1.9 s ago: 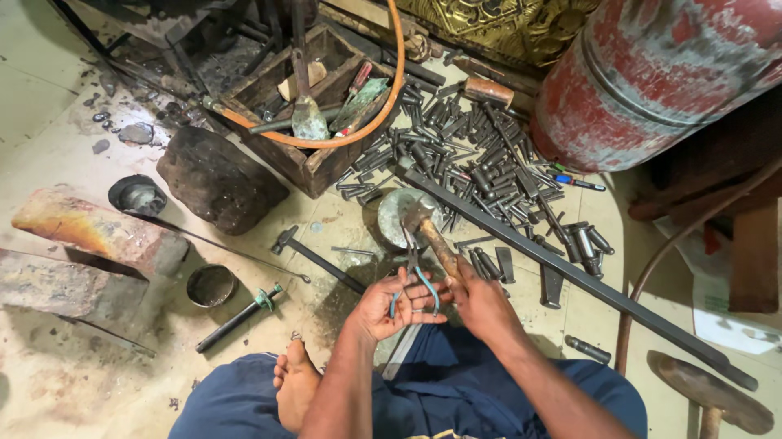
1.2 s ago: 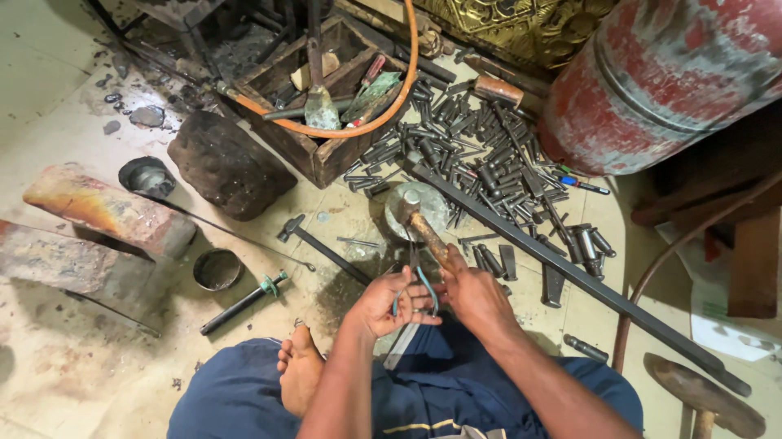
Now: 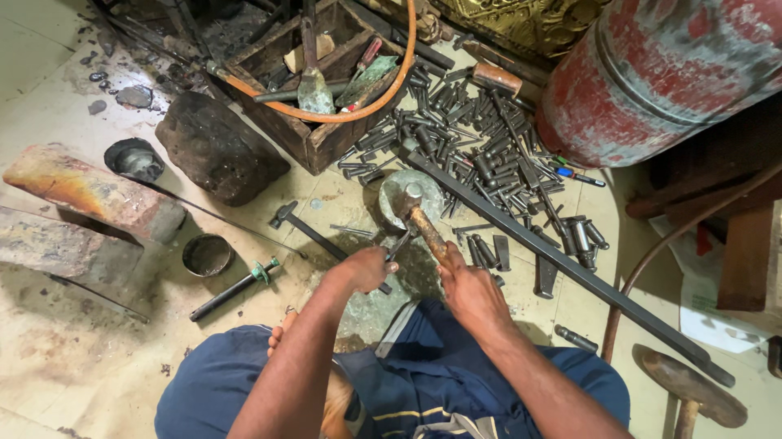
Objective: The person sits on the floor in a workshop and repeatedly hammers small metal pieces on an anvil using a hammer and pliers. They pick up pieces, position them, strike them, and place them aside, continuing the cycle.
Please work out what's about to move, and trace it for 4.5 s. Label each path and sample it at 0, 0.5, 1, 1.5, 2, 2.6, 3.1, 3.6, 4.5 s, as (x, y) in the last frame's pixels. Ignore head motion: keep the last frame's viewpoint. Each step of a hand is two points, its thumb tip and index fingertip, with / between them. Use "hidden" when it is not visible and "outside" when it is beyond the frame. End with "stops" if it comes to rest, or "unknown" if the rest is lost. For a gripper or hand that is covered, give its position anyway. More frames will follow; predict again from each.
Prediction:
wooden-handled hammer: (431, 235) (429, 227) (455, 215) (467, 225) (465, 226) (459, 213) (473, 214) (472, 206) (439, 247)
blue-handled pliers: (393, 252) (392, 246) (399, 224) (412, 234) (414, 234) (396, 242) (390, 253) (378, 264) hidden
small metal rod: hidden (411, 219) (417, 200) (429, 211) (433, 215) (418, 220) (409, 226) (400, 234) (393, 254)
left hand: (399, 266)/(381, 266) (404, 269)/(381, 266) (407, 234)/(383, 250) (391, 247)/(390, 246) (391, 246)/(390, 246) (381, 256)/(379, 252) (371, 264)/(369, 263) (369, 277)/(365, 274) (348, 281)/(348, 277)
right hand: (444, 271)/(453, 245) (438, 258)/(444, 240) (475, 231)/(487, 222) (489, 243)/(498, 245) (495, 240)/(499, 234) (468, 246)/(479, 240) (476, 262)/(486, 264) (475, 260)/(490, 260) (457, 289)/(463, 275)

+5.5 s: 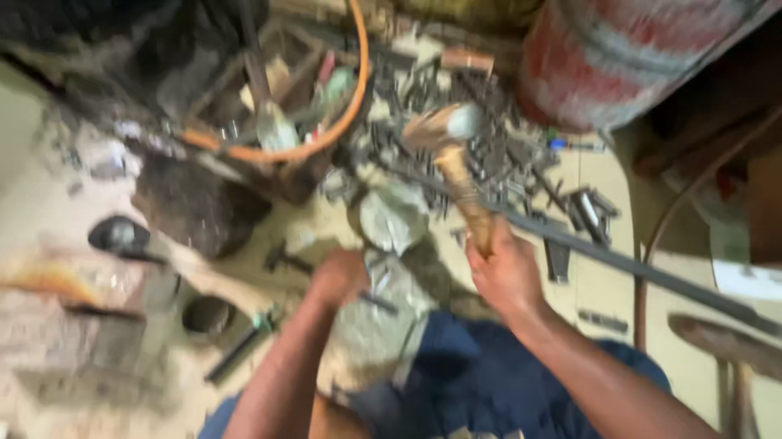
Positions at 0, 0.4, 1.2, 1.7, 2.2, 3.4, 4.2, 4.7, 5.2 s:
wooden-handled hammer: (464, 189) (434, 213) (455, 279) (439, 282) (439, 277) (406, 240) (407, 234) (401, 232) (415, 223)
blue-handled pliers: hidden hidden (398, 261) (396, 264) (365, 274) (374, 289) (390, 269) (386, 258) (371, 259)
left hand: (354, 279)/(356, 274) (352, 280)/(354, 277) (408, 260)/(412, 269) (402, 262)/(408, 274) (375, 271)/(378, 283) (385, 296)/(379, 305) (400, 276)/(390, 285) (397, 264)/(390, 282) (386, 257)/(360, 292)
right hand: (474, 244)/(485, 233) (454, 257)/(462, 242) (448, 318)/(450, 308) (427, 321)/(429, 309) (431, 313)/(433, 300) (427, 277)/(431, 238) (432, 269)/(428, 229) (426, 268)/(423, 230) (419, 257)/(430, 251)

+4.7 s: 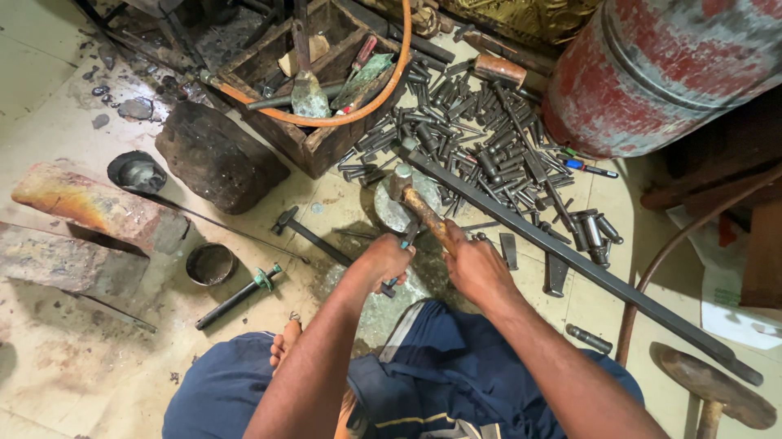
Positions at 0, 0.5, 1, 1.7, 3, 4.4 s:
wooden-handled hammer: (429, 217) (445, 210) (441, 219) (607, 137) (457, 184) (447, 202)
blue-handled pliers: (406, 241) (393, 240) (390, 227) (385, 232) hidden (352, 241)
small metal rod: hidden (408, 211) (406, 205) (406, 204) (400, 201) (378, 229)
left hand: (416, 249)/(405, 266) (408, 239)/(376, 270) (389, 241)/(372, 231) (388, 238)/(371, 230) (386, 229)/(376, 227) (361, 235)/(360, 247)
right hand: (449, 256)/(450, 219) (444, 243)/(454, 240) (442, 250)/(441, 245) (523, 199)/(517, 211) (461, 226)/(469, 208) (435, 224)/(433, 215)

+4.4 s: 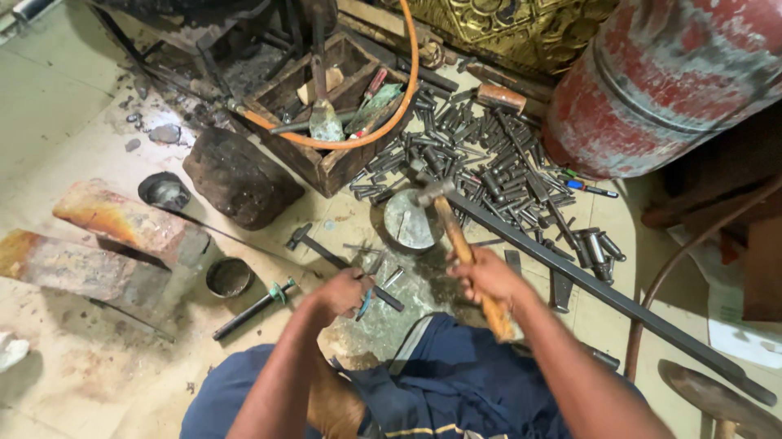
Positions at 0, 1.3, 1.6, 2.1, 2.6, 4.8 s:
wooden-handled hammer: (462, 250) (438, 230) (439, 229) (451, 236) (463, 211) (461, 248)
blue-handled pliers: (367, 285) (379, 255) (381, 253) (377, 241) (385, 233) (385, 236)
small metal rod: (365, 249) (398, 223) (399, 222) (398, 217) (408, 219) (410, 220)
left hand: (377, 281)/(375, 291) (386, 262)/(371, 260) (387, 260)/(374, 257) (371, 251)/(364, 235) (372, 247)/(369, 242) (373, 249)/(370, 240)
right hand: (450, 271)/(448, 262) (464, 268)/(462, 249) (464, 268)/(463, 248) (446, 264)/(458, 252) (470, 254)/(486, 248) (472, 282)/(481, 267)

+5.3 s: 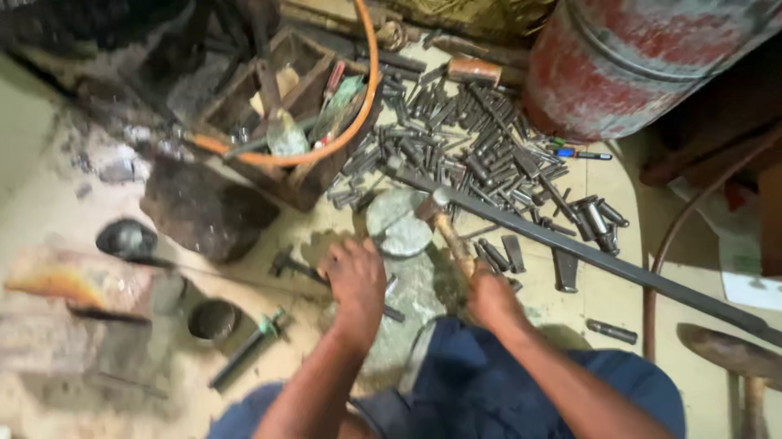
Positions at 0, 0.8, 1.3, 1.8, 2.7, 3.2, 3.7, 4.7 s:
wooden-handled hammer: (455, 244) (648, 137) (631, 130) (613, 136) (500, 196) (477, 217) (498, 217) (456, 249)
left hand: (368, 262)/(364, 248) (370, 262)/(366, 257) (371, 265)/(364, 258) (377, 270)/(368, 246) (372, 266)/(367, 246) (372, 268)/(363, 257) (373, 268)/(365, 260) (371, 277)/(362, 267)
right hand: (470, 270)/(471, 255) (562, 210)/(578, 178) (564, 200)/(561, 186) (547, 208)/(558, 194) (501, 246)/(514, 234) (497, 263)/(503, 265) (498, 255)/(507, 244) (479, 291)/(484, 278)

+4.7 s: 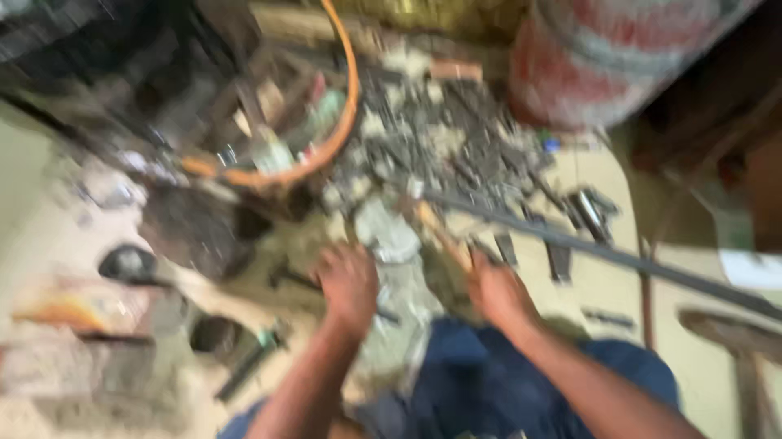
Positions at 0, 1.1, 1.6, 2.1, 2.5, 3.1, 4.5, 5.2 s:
wooden-handled hammer: (445, 238) (453, 284) (457, 284) (454, 283) (452, 280) (452, 284) (461, 242) (445, 250)
blue-handled pliers: hidden (397, 270) (400, 274) (389, 274) (384, 280) (382, 272) (412, 263) (404, 254)
small metal rod: hidden (387, 228) (389, 230) (380, 227) (380, 227) (380, 227) (406, 220) (404, 220)
left hand: (363, 272)/(353, 262) (389, 273)/(418, 277) (398, 278)/(418, 280) (384, 279)/(408, 279) (381, 282)/(403, 283) (377, 281)/(404, 276) (432, 286)/(425, 289) (421, 283)/(390, 264)
right hand: (471, 277)/(476, 264) (447, 324)/(452, 319) (452, 306)/(454, 316) (448, 306)/(450, 313) (446, 305)/(449, 311) (445, 308)/(450, 316) (469, 280)/(477, 270) (467, 290)/(476, 284)

